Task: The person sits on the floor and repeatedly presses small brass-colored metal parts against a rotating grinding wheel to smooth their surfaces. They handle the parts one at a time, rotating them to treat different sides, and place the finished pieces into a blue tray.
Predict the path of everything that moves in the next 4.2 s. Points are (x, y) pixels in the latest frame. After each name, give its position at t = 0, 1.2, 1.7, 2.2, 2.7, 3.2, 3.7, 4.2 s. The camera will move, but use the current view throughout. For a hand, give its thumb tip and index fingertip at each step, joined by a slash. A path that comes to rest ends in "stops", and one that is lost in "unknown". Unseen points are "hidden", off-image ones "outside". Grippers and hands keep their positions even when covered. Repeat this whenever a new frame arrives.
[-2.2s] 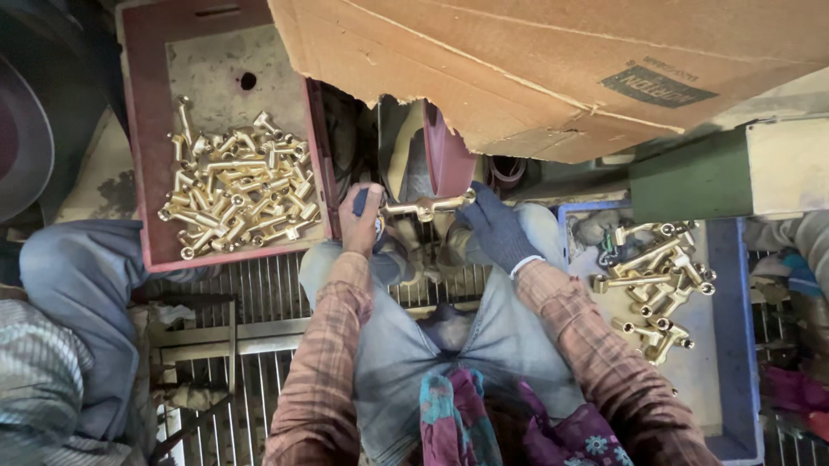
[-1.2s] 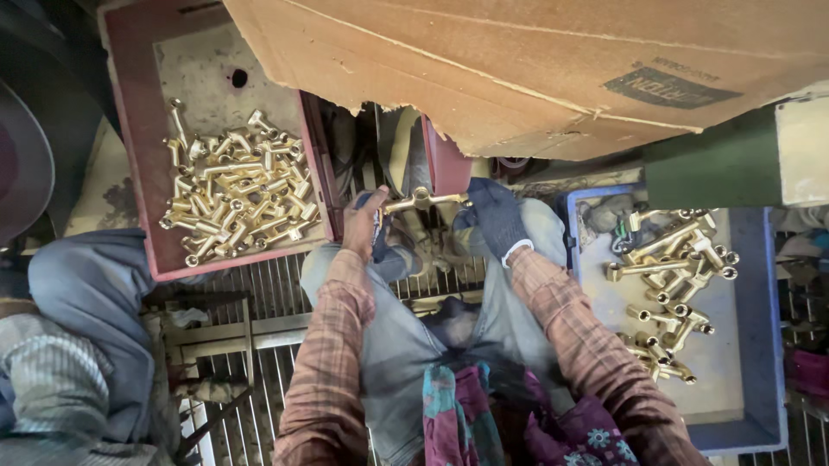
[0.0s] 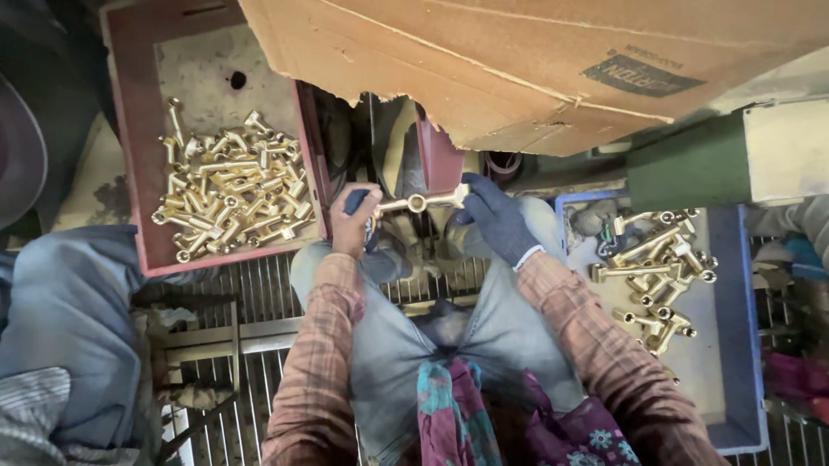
brass pipe fitting: (417, 202) (469, 225) (464, 203) (465, 198) (462, 197) (471, 209) (469, 201) (464, 195)
left hand: (378, 193)/(376, 191) (401, 208)/(409, 204) (401, 188)/(407, 187) (404, 188)/(404, 185) (406, 189)/(414, 192) (414, 207)/(418, 206) (398, 191)/(403, 192) (404, 183)/(410, 185)
right hand: (469, 199)/(460, 184) (504, 220)/(505, 212) (493, 202)/(497, 185) (492, 191)/(491, 182) (490, 180)/(490, 195) (493, 191)/(496, 206) (497, 202)/(504, 180) (490, 183)/(493, 193)

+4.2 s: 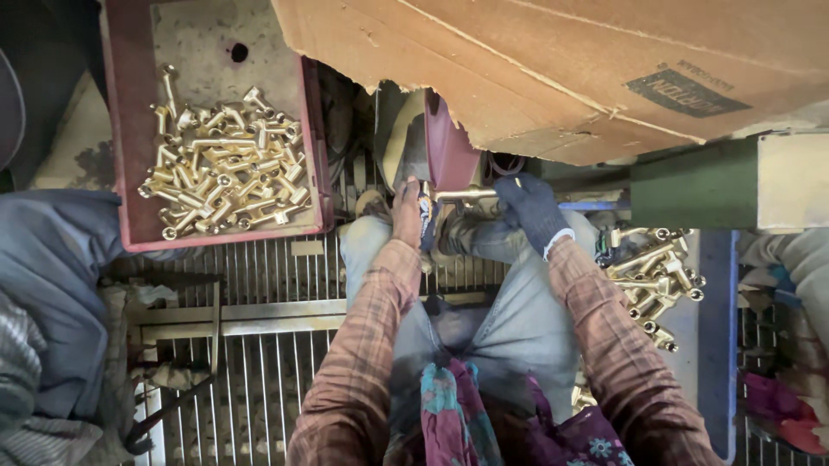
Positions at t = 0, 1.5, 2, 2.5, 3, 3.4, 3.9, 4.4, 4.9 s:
brass pipe fitting: (471, 193) (425, 196) (424, 191) (425, 188) (421, 187) (429, 209) (427, 193) (420, 182) (466, 305)
left hand: (411, 175)/(416, 178) (367, 170)/(378, 180) (370, 167)/(381, 181) (377, 169)/(386, 179) (368, 162)/(379, 191) (380, 203)/(380, 197) (383, 180)/(382, 176) (375, 172)/(385, 174) (402, 289)/(414, 276)
right hand: (501, 183)/(503, 194) (467, 199)/(471, 177) (470, 190)/(470, 175) (473, 178)/(462, 181) (468, 177)/(460, 187) (487, 214)/(478, 194) (478, 195)/(469, 177) (469, 165)/(461, 182) (458, 280)/(453, 280)

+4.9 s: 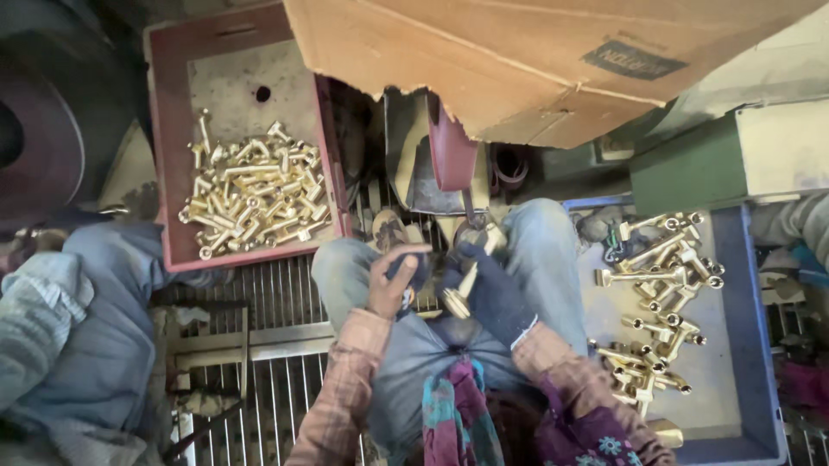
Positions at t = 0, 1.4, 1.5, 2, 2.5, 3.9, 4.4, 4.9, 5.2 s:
brass pipe fitting: (471, 273) (476, 177) (476, 176) (476, 175) (473, 174) (469, 180) (441, 184) (430, 178) (428, 172)
left hand: (412, 259)/(422, 250) (421, 166)/(419, 169) (422, 168)/(418, 169) (423, 169)/(424, 170) (423, 171)/(438, 185) (421, 172)/(430, 185) (398, 179)/(393, 170) (387, 162)/(394, 171) (387, 159)/(397, 168)
right hand: (462, 250)/(458, 252) (503, 171)/(507, 157) (500, 168)/(504, 156) (497, 159)/(498, 166) (499, 155)/(498, 174) (503, 166)/(511, 193) (488, 186)/(487, 157) (470, 168)/(470, 159) (469, 158)/(461, 168)

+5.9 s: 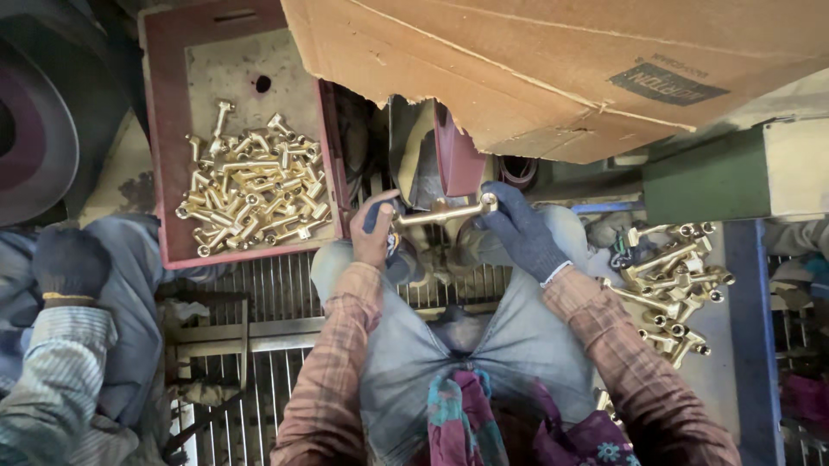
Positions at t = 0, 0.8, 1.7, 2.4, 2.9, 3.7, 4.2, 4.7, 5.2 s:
brass pipe fitting: (442, 215) (461, 235) (486, 206) (484, 203) (492, 220) (485, 217) (444, 224) (437, 207) (436, 204)
left hand: (388, 204)/(393, 195) (401, 222)/(417, 225) (423, 191)/(428, 199) (425, 194)/(440, 207) (418, 209)/(425, 210) (422, 205)/(435, 216) (377, 207)/(389, 205) (378, 191)/(391, 198) (377, 192)/(388, 200)
right hand: (490, 216)/(487, 194) (487, 237)/(497, 216) (514, 199)/(515, 192) (514, 180)/(512, 204) (522, 220)/(525, 205) (527, 209)/(521, 211) (501, 228)/(493, 199) (485, 206)/(479, 194) (485, 190)/(474, 204)

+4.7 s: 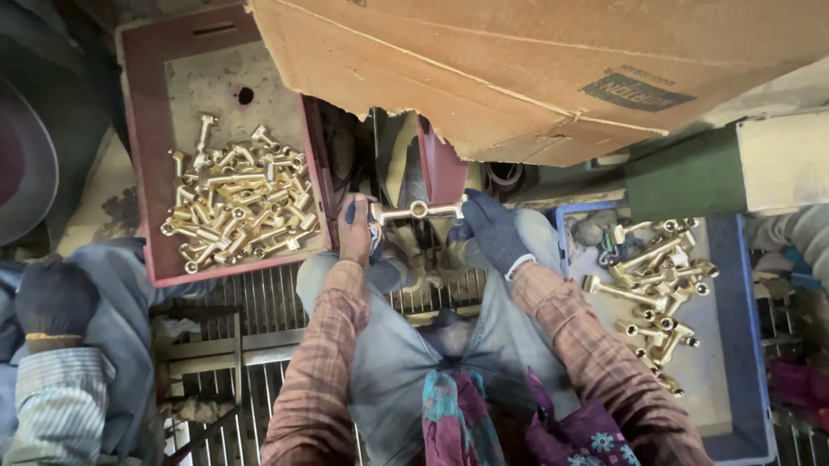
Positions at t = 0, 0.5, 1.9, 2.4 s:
brass pipe fitting: (418, 210) (418, 207) (382, 243) hidden
left hand: (359, 197)/(373, 203) (359, 198)/(371, 205) (348, 225)/(342, 220) (359, 362)/(393, 348)
right hand: (465, 207)/(460, 195) (464, 191)/(454, 205) (461, 269)/(452, 283) (467, 411)/(461, 371)

